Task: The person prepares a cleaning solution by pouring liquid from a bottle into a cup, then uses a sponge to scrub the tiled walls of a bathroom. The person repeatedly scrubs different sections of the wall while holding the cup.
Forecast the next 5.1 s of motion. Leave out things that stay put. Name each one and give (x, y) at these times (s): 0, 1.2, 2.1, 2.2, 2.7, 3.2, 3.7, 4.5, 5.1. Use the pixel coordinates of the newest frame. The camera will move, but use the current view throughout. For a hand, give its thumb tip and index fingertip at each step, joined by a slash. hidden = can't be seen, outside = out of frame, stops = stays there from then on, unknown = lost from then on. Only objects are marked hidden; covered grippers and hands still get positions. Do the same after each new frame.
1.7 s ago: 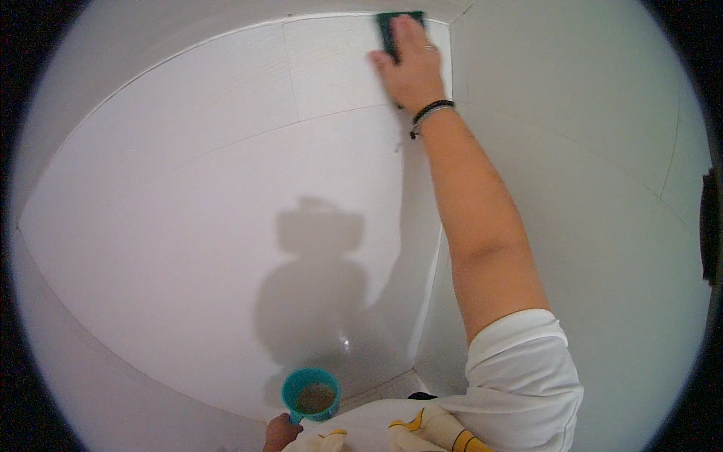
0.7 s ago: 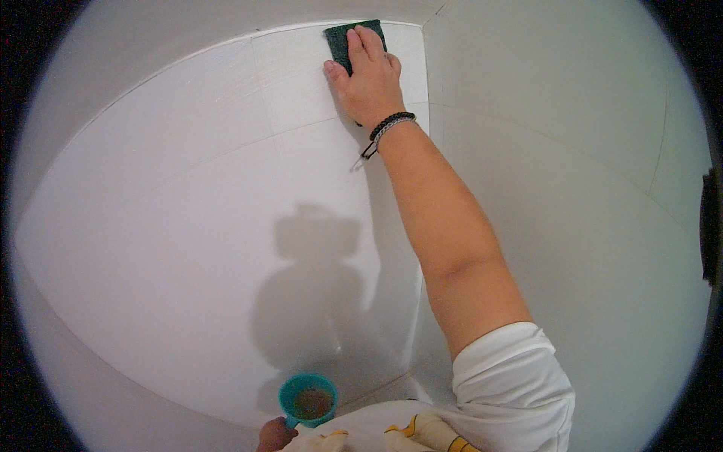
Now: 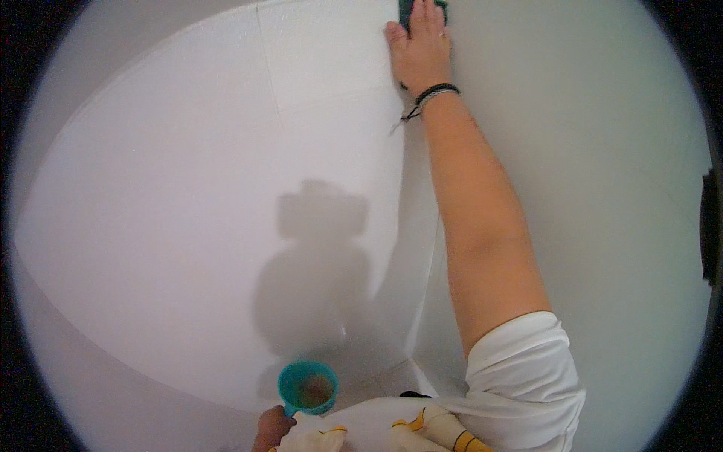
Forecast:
dark green scouring sponge: (421, 28) (384, 344) (340, 167) (323, 116) (377, 285) hidden (256, 162) (147, 218) (84, 301)
turquoise plastic cup with handle: (308, 388) (310, 421) (321, 433) (321, 434) (312, 435) (320, 447) outside outside outside
left hand: (292, 422)/(281, 419) outside/(287, 447) outside outside outside outside outside outside outside
right hand: (390, 24)/(424, 2) (367, 366)/(370, 342) (337, 239)/(320, 201) (316, 198)/(302, 149) (375, 308)/(353, 294) unknown

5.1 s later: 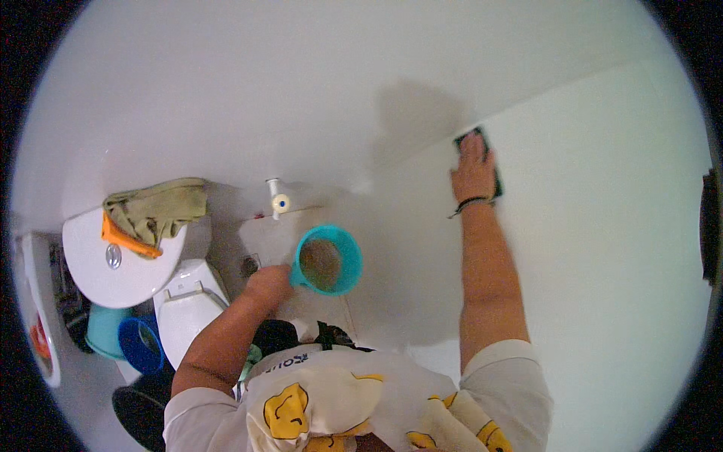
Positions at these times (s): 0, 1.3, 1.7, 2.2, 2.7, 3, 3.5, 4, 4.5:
dark green scouring sponge: (479, 163) (498, 148) (389, 191) (472, 160) (450, 205) (485, 206) (496, 238) (416, 289) (485, 284)
turquoise plastic cup with handle: (329, 260) (303, 275) (303, 278) (300, 271) (304, 279) (297, 270) (289, 265) (315, 262) (308, 245)
left hand: (287, 291)/(282, 277) (281, 307)/(276, 301) (281, 308)/(277, 305) (278, 305)/(273, 297) (275, 310)/(272, 302) (267, 301)/(265, 290) (262, 305)/(255, 292) (287, 297)/(277, 285) (277, 290)/(267, 273)
right hand: (458, 165)/(469, 137) (463, 145)/(481, 122) (376, 198)/(380, 179) (442, 164)/(459, 143) (432, 215)/(439, 190) (459, 211)/(475, 189) (462, 244)/(479, 223) (405, 296)/(410, 277) (459, 286)/(478, 269)

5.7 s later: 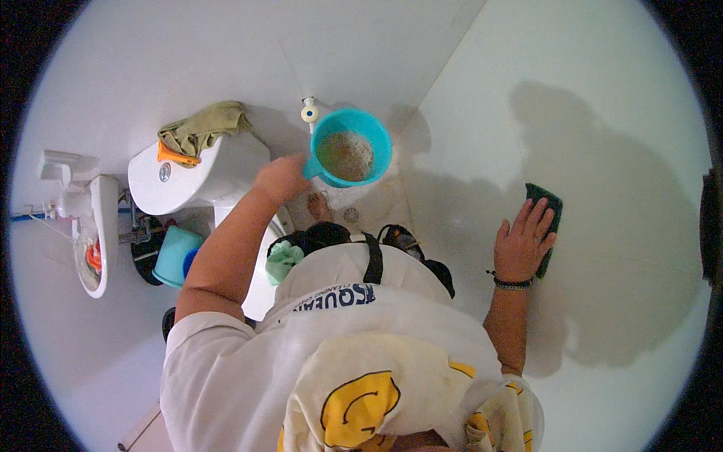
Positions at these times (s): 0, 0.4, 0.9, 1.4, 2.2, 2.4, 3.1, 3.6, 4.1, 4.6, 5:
dark green scouring sponge: (540, 226) (541, 225) (542, 224) (540, 227) (525, 257) (477, 253) (474, 279) (584, 362) (499, 326) (482, 335) (562, 435)
turquoise plastic cup with handle: (350, 147) (350, 150) (341, 146) (331, 160) (348, 193) (337, 200) (366, 198) (378, 207) (366, 205) (401, 217) (396, 203)
left hand: (303, 182)/(299, 171) (304, 184)/(299, 172) (298, 190)/(293, 177) (291, 201)/(287, 187) (310, 215)/(308, 201) (296, 222)/(294, 212) (321, 221)/(323, 202) (333, 223)/(335, 206) (322, 222)/(327, 202) (351, 223)/(355, 207) (349, 209)/(348, 194)

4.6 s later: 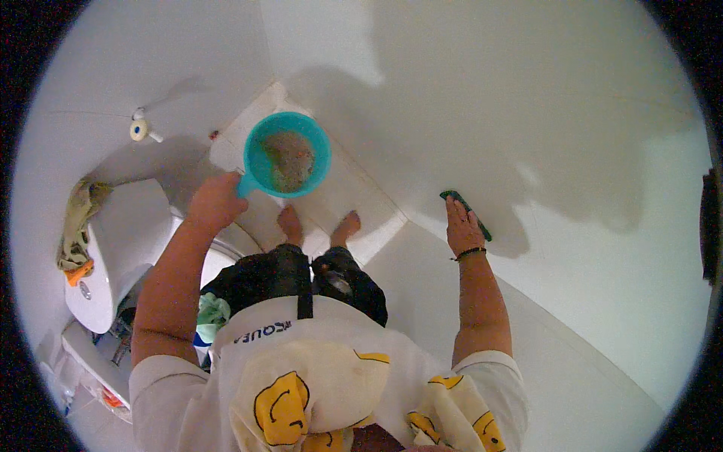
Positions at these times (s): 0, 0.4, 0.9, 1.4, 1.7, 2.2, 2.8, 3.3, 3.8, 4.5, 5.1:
dark green scouring sponge: (467, 216) (617, 302) (490, 243) (556, 306) (465, 246) (514, 269) (488, 244) (546, 267) (431, 206) (541, 270) (511, 139)
turquoise plastic cup with handle: (287, 155) (267, 146) (263, 129) (250, 142) (242, 144) (247, 136) (250, 145) (268, 135) (261, 139) (253, 153) (262, 197)
left hand: (239, 202)/(234, 183) (222, 194)/(212, 180) (201, 169)/(195, 148) (193, 181)/(189, 166) (188, 186)/(178, 168) (191, 180)/(181, 162) (197, 188)/(188, 172) (208, 185)/(200, 165) (206, 183)/(200, 164) (202, 196)/(194, 179) (248, 247)/(238, 230)
right hand: (454, 221)/(456, 199) (607, 282)/(628, 303) (504, 260)/(500, 255) (561, 302)/(567, 313) (481, 261)/(479, 254) (522, 275)/(521, 276) (497, 257)/(494, 255) (555, 265)/(551, 277) (446, 221)/(441, 209) (551, 245)/(564, 271) (485, 142)/(482, 107)

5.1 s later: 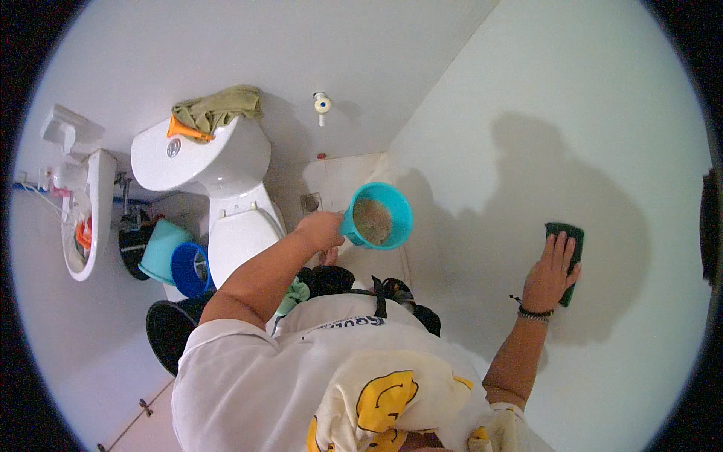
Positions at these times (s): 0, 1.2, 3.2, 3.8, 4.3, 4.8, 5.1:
dark green scouring sponge: (561, 261) (356, 198) (356, 168) (454, 78) (456, 101) (409, 119) (467, 99)
turquoise plastic cup with handle: (378, 216) (357, 191) (339, 190) stops
left hand: (337, 241)/(336, 225) (338, 208)/(336, 206) (350, 174)/(353, 168) (473, 82)/(471, 65) (466, 100)/(461, 85) (415, 117)/(419, 112) (475, 103)/(471, 84)
right hand: (545, 259)/(554, 235) (436, 255)/(436, 242) (461, 270)/(469, 260) (482, 291)/(496, 286) stops

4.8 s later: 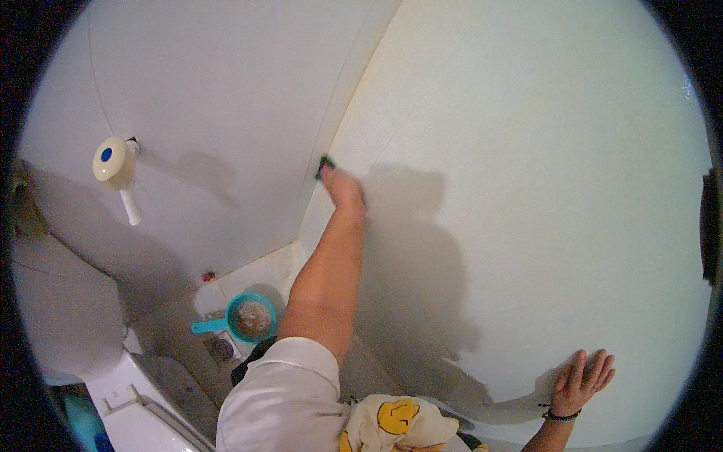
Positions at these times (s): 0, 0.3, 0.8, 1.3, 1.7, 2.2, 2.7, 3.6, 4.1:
dark green scouring sponge: (328, 172) (437, 81) (389, 134) (353, 249) (497, 174) (531, 205) (431, 302) (583, 254) (418, 332)
left hand: (336, 165)/(339, 156) (457, 82)/(437, 55) (408, 138)/(388, 123) (361, 235)/(358, 230) (543, 206)/(515, 145) (569, 292)/(559, 198) (428, 345)/(448, 315) (569, 334)/(617, 282) (402, 357)/(435, 351)
right hand: (569, 371)/(585, 350) (575, 377)/(590, 357) (564, 363)/(572, 344) (585, 382)/(600, 368) (583, 389)/(599, 375) (575, 384)/(591, 367) (579, 378)/(591, 363) (568, 381)/(581, 365) (575, 405)/(594, 392)

